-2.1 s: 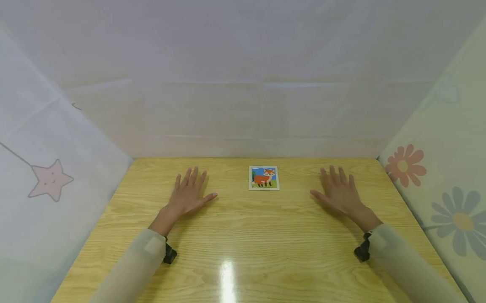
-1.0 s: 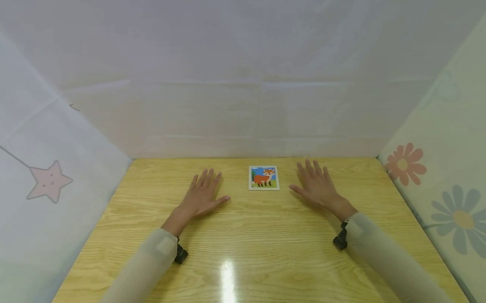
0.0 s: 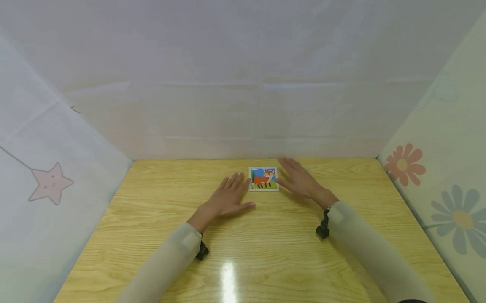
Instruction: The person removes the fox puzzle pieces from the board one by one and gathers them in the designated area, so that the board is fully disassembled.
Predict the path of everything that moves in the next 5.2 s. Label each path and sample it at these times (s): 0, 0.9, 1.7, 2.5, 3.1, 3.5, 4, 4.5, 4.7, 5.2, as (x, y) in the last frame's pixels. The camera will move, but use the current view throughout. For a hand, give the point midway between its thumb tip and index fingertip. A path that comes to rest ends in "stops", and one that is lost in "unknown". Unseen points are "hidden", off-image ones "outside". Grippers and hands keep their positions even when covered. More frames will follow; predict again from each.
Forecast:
right hand: (272, 170) (260, 165) (254, 168) (250, 170) stops

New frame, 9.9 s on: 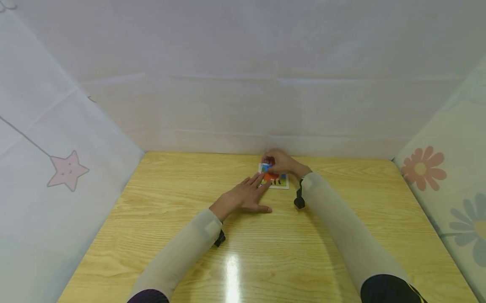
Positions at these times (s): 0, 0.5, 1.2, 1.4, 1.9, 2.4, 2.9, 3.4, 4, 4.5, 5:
blue corner puzzle piece with cloud and treetop: (265, 167) (265, 167) (266, 167) (268, 167) (274, 168) (288, 167) (299, 169) (307, 171) stops
right hand: (259, 168) (258, 166) (259, 166) (261, 165) (268, 166) (282, 166) (292, 168) (300, 170) stops

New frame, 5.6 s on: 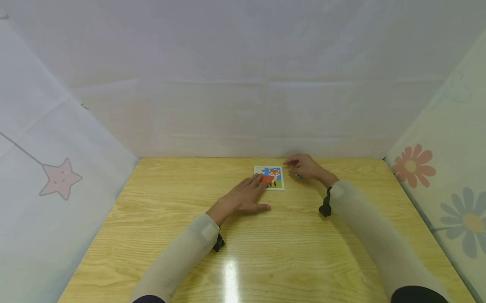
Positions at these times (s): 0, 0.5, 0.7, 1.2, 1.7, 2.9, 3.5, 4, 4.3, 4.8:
right hand: (281, 168) (270, 168) (267, 168) (263, 168) (261, 170) (261, 171) (261, 169) (261, 168) (262, 168) (266, 166)

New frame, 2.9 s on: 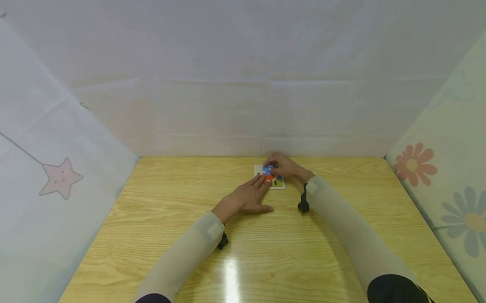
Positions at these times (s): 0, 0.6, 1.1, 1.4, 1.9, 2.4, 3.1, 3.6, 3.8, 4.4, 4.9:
blue sky edge puzzle piece: (268, 169) (267, 169) (268, 169) (269, 168) (273, 167) (283, 167) (300, 168) (309, 171) (312, 171) stops
right hand: (261, 170) (261, 168) (262, 168) (262, 167) (267, 165) (277, 166) (293, 167) (303, 169) (306, 170) stops

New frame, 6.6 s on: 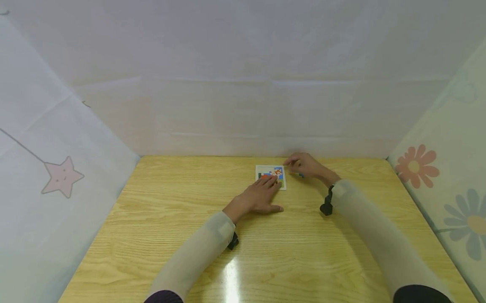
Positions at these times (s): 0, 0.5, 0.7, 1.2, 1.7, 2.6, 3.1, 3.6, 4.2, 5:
fox head corner puzzle piece: (278, 170) (278, 170) (278, 170) (278, 170) (278, 170) (278, 170) (277, 169) (278, 168) (285, 167) (301, 166)
right hand: (280, 167) (274, 169) (272, 170) (271, 172) (271, 172) (271, 168) (270, 168) (272, 167) (278, 165) (293, 164)

